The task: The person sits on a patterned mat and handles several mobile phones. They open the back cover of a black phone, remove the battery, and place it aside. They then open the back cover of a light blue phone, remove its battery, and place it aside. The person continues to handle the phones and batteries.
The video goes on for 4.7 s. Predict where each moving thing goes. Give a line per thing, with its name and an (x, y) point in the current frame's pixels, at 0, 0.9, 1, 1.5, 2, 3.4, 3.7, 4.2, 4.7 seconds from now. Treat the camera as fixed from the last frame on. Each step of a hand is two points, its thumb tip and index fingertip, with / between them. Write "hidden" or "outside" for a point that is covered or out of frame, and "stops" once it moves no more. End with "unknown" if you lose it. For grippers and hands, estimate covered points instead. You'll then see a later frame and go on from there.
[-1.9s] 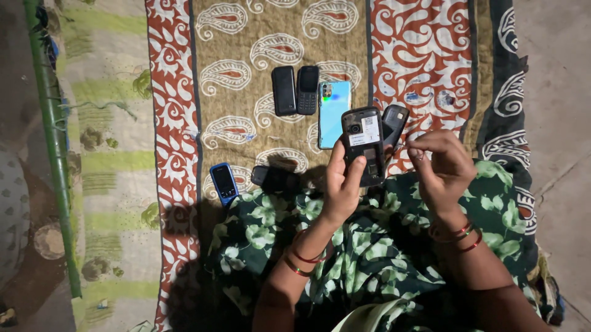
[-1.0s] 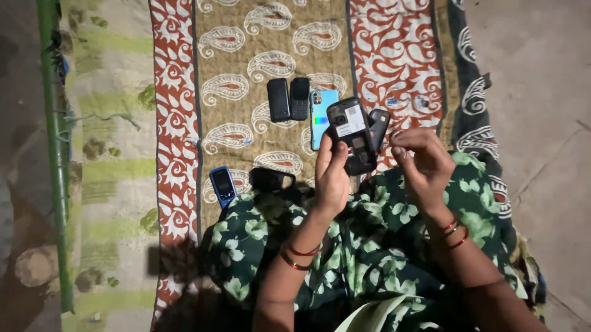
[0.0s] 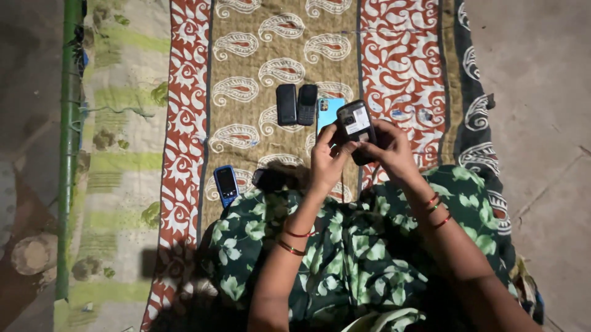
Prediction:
black phone body: (358, 132) (358, 124) (360, 123) (361, 123) (357, 124) (357, 119) (355, 120) (345, 121) (342, 120)
black phone battery: hidden (339, 134) (338, 133) (339, 134) (334, 133) (334, 130) (334, 132) (324, 127) (324, 129)
left hand: (355, 144)/(349, 125) (355, 140)/(341, 123) (355, 138)/(342, 123) (355, 138)/(342, 123) (353, 135)/(338, 122) (353, 133)/(339, 121) (354, 132)/(339, 121) (341, 127)/(331, 120) (347, 130)/(327, 116)
right hand: (362, 146)/(364, 127) (361, 133)/(365, 117) (364, 134)/(365, 117) (362, 133)/(362, 119) (371, 121)/(361, 120) (364, 138)/(363, 119) (361, 138)/(361, 120) (363, 139)/(358, 119) (357, 136)/(357, 121)

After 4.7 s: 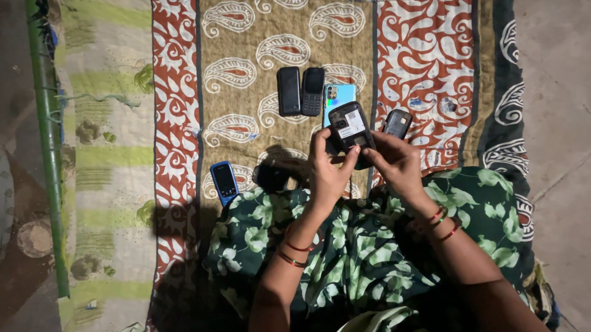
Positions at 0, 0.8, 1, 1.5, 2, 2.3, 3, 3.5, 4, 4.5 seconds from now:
black phone body: (353, 134) (365, 138) (373, 140) (359, 144) (361, 150) (365, 152) (382, 141) (371, 134) (374, 137) (374, 139)
black phone battery: (331, 145) (344, 148) hidden hidden hidden hidden (358, 150) (346, 150) (346, 152) (350, 155)
left hand: (357, 148)/(336, 129) (365, 156)/(346, 134) (372, 160)/(356, 137) (363, 149)/(348, 138) (365, 155)/(345, 146) (366, 159)/(351, 149) (375, 162)/(370, 144) (363, 156)/(355, 139) (369, 160)/(360, 143) (374, 164)/(364, 148)
right hand: (368, 152)/(369, 133) (373, 149)/(376, 136) (376, 145)/(378, 142) (381, 144)/(373, 142) (378, 148)/(371, 141) (376, 149)/(374, 138) (394, 132)/(391, 122) (375, 154)/(379, 132) (377, 152)/(379, 139) (378, 147)/(377, 137)

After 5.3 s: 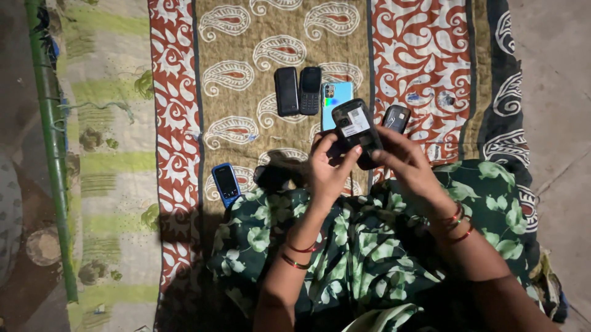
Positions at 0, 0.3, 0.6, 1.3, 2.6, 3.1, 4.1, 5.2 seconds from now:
black phone body: (356, 133) (352, 134) (353, 135) (369, 138) (352, 142) (335, 155) (335, 154) (322, 150)
black phone battery: (334, 148) (330, 150) (331, 150) (340, 151) (319, 139) (352, 137) (378, 138) (361, 150)
left hand: (359, 148)/(351, 136) (352, 145)/(338, 140) (352, 145)/(342, 141) (366, 157)/(354, 149) (339, 150)/(336, 149) (332, 149)/(352, 138) (369, 165)/(351, 138) (349, 152)/(341, 139)
right hand: (377, 155)/(371, 131) (365, 168)/(366, 131) (365, 160)/(367, 135) (373, 156)/(374, 137) (364, 167)/(365, 143) (371, 156)/(362, 152) (391, 132)/(382, 132) (374, 144)/(364, 147)

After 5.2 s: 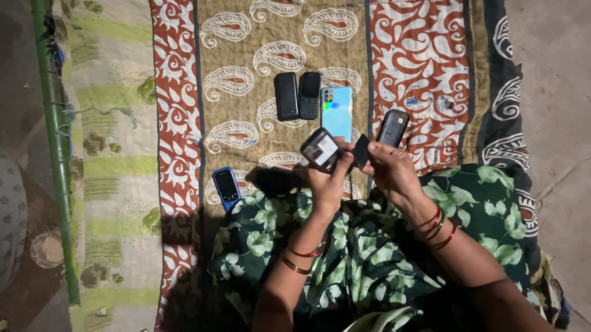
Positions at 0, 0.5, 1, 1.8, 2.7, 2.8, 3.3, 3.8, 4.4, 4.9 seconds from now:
black phone body: (322, 151) (332, 148) (336, 150) (357, 146) (350, 147) (352, 147) (343, 153) (324, 146) (323, 143) (336, 142)
black phone battery: (361, 151) (389, 126) (376, 137) (359, 157) (352, 161) (353, 163) (346, 170) (334, 159) (330, 153) (345, 153)
black phone back cover: (392, 130) (392, 130) (392, 130) (392, 130) (392, 130) (392, 130) (392, 130) (392, 130) (386, 132) (366, 138)
left hand: (349, 153)/(341, 140) (328, 145)/(343, 131) (314, 147)/(343, 132) (334, 149)/(357, 151) (326, 149)/(352, 147) (327, 150)/(356, 148) (326, 156)/(347, 157) (329, 142)/(333, 126) (297, 143)/(324, 122) (338, 145)/(335, 126)
right hand: (374, 145)/(365, 148) (400, 127)/(394, 127) (394, 133)/(384, 128) (371, 152)/(366, 139) (362, 155)/(363, 143) (361, 156)/(362, 144) (358, 161)/(353, 151) (381, 132)/(374, 124) (386, 133)/(406, 127) (384, 126)/(387, 127)

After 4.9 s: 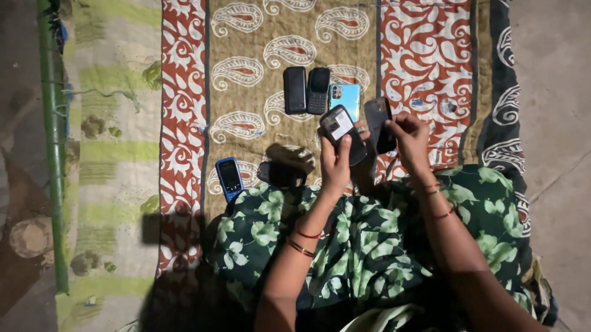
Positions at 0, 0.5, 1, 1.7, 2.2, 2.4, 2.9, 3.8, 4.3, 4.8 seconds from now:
black phone body: (343, 134) (313, 128) (317, 131) (323, 126) (335, 135) (352, 143) (346, 146) (342, 145) (324, 138) (328, 149)
black phone battery: (352, 145) (337, 143) (322, 140) (328, 138) (336, 150) (350, 157) (348, 161) (345, 158) (333, 148) (338, 158)
black phone back cover: (380, 125) (359, 148) (367, 146) (361, 156) (371, 148) (380, 153) (377, 156) (381, 159) (365, 147) (373, 142)
left hand: (346, 137)/(342, 119) (352, 134)/(306, 113) (337, 133)/(319, 119) (348, 137)/(327, 120) (355, 141)/(339, 128) (368, 148)/(348, 133) (367, 150)/(346, 147) (366, 150)/(348, 142) (315, 142)/(316, 133) (323, 133)/(325, 133)
right hand: (388, 122)/(391, 124) (368, 150)/(368, 144) (378, 142)/(376, 138) (375, 150)/(372, 144) (376, 142)/(376, 130) (385, 133)/(384, 128) (386, 131)/(385, 138) (392, 137)/(387, 135) (382, 141)/(365, 141) (385, 137)/(371, 128)

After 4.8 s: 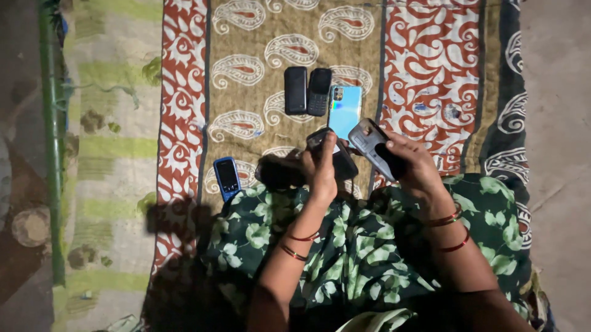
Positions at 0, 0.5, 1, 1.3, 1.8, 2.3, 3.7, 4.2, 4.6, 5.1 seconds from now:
black phone body: (332, 154) (340, 151) (339, 144) (344, 140) (338, 145) (342, 145) (382, 128) stops
black phone back cover: (379, 149) (382, 139) (341, 141) (344, 137) (338, 145) (342, 145) (382, 128) stops
light blue smartphone: (344, 113) (344, 113) (344, 113) (344, 113) (344, 113) (344, 113) (350, 119) (351, 126) (325, 157) (330, 159)
left hand: (329, 138)/(330, 138) (322, 139)/(339, 132) (313, 149)/(336, 131) (339, 145)/(352, 131) (320, 138)/(332, 124) (321, 131)/(321, 122) (340, 144)/(336, 127) (339, 142)/(344, 144) (332, 158)/(348, 146) (344, 187)/(330, 126)
right hand: (390, 145)/(377, 135) (406, 130)/(385, 124) (350, 169)/(347, 147) (354, 168)/(351, 145) (356, 165)/(355, 153) (354, 165)/(354, 158) (353, 153)/(367, 121) (348, 154)/(378, 122) (335, 189)/(352, 153) (349, 204)/(353, 155)

